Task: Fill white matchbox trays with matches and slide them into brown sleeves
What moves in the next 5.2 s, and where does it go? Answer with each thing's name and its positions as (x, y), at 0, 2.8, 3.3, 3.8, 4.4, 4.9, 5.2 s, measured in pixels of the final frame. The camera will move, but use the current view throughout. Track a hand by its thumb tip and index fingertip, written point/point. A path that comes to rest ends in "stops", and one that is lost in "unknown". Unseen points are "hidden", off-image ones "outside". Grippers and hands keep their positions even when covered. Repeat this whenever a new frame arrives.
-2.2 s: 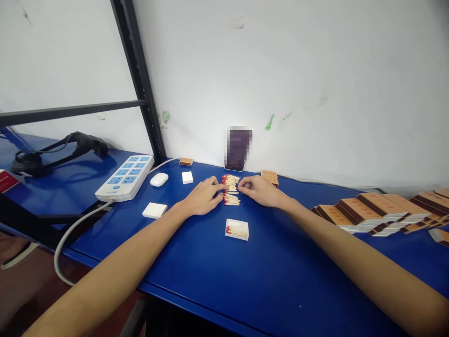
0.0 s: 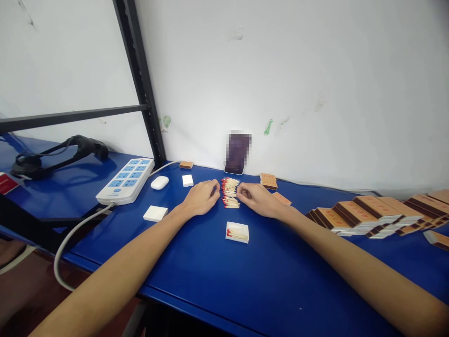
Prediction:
right hand: (237, 194)/(240, 199) (239, 208)/(238, 211) (240, 209)/(238, 211) (239, 209)/(238, 212) (236, 204)/(235, 209) stops

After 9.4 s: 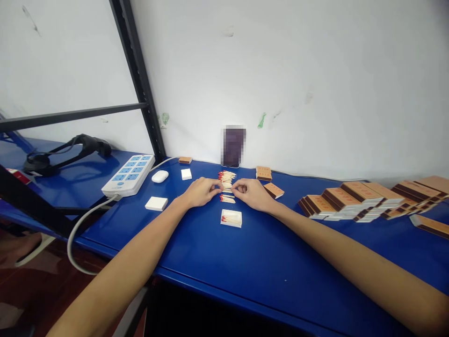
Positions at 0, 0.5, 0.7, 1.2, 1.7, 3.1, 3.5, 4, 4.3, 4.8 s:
small bunch of red-tipped matches: (227, 198) (228, 197) (228, 197) (227, 198) (228, 198) (229, 194) (230, 194) (230, 193) (230, 196) (232, 213)
left hand: (220, 190)/(223, 191) (222, 191)/(221, 193) (223, 191)/(221, 194) (224, 191)/(223, 195) (223, 201)/(224, 197) (227, 194)/(224, 196) (227, 195)/(224, 195) (220, 196)/(224, 197) (225, 196)/(220, 201) (225, 218)/(227, 216)
right hand: (234, 191)/(233, 193) (234, 193)/(232, 195) (233, 194)/(232, 196) (233, 194)/(232, 198) (229, 204)/(237, 205) (231, 195)/(234, 195) (232, 196)/(234, 196) (233, 196)/(234, 196) (233, 199)/(237, 202) (239, 217)/(249, 222)

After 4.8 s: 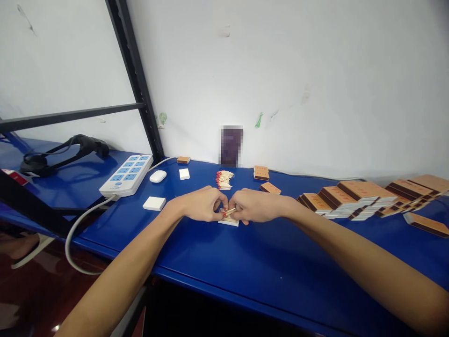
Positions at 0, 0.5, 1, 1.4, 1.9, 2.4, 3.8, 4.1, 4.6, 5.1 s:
left hand: (222, 217)/(223, 215) (224, 217)/(223, 217) (225, 212)/(227, 214) (221, 209)/(225, 212) (221, 208)/(225, 212) (221, 210)/(224, 214) (227, 217)/(227, 212) (227, 216)/(227, 213) (227, 218)/(226, 213) (213, 189)/(217, 186)
right hand: (235, 217)/(245, 222) (229, 216)/(241, 222) (234, 213)/(239, 218) (232, 212)/(240, 215) (235, 209)/(243, 217) (235, 212)/(236, 216) (233, 212)/(234, 215) (232, 211)/(233, 214) (235, 212)/(234, 214) (235, 184)/(230, 181)

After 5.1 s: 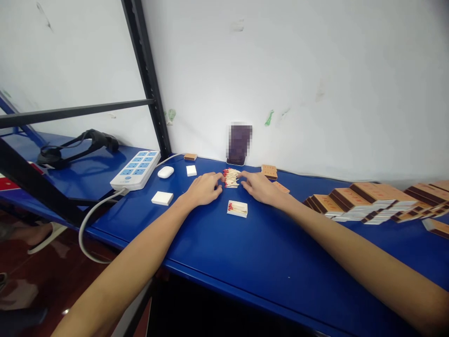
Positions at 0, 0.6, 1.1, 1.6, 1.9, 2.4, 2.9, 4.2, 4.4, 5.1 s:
left hand: (220, 187)/(224, 184) (221, 189)/(225, 187) (218, 189)/(224, 186) (223, 186)/(223, 187) (224, 187)/(224, 189) (225, 191)/(227, 188) (226, 192)/(229, 185) (230, 199)/(229, 183) stops
right hand: (243, 183)/(237, 179) (239, 181)/(239, 183) (234, 189)/(236, 191) (235, 189)/(235, 191) (236, 189)/(235, 192) (241, 188)/(232, 187) stops

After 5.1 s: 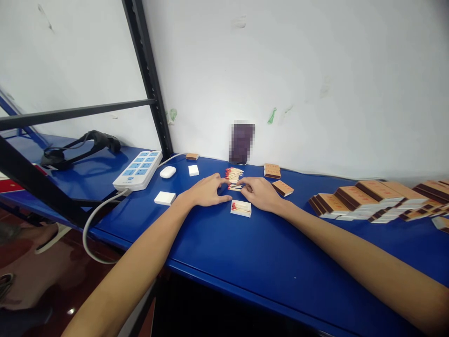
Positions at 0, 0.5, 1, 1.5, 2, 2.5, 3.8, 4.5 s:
right hand: (244, 188)/(236, 186) (244, 189)/(235, 186) (244, 186)/(237, 183) (244, 187)/(235, 183) (243, 188)/(236, 185) (242, 185)/(236, 181) (241, 186)/(237, 186) (235, 190)/(235, 194)

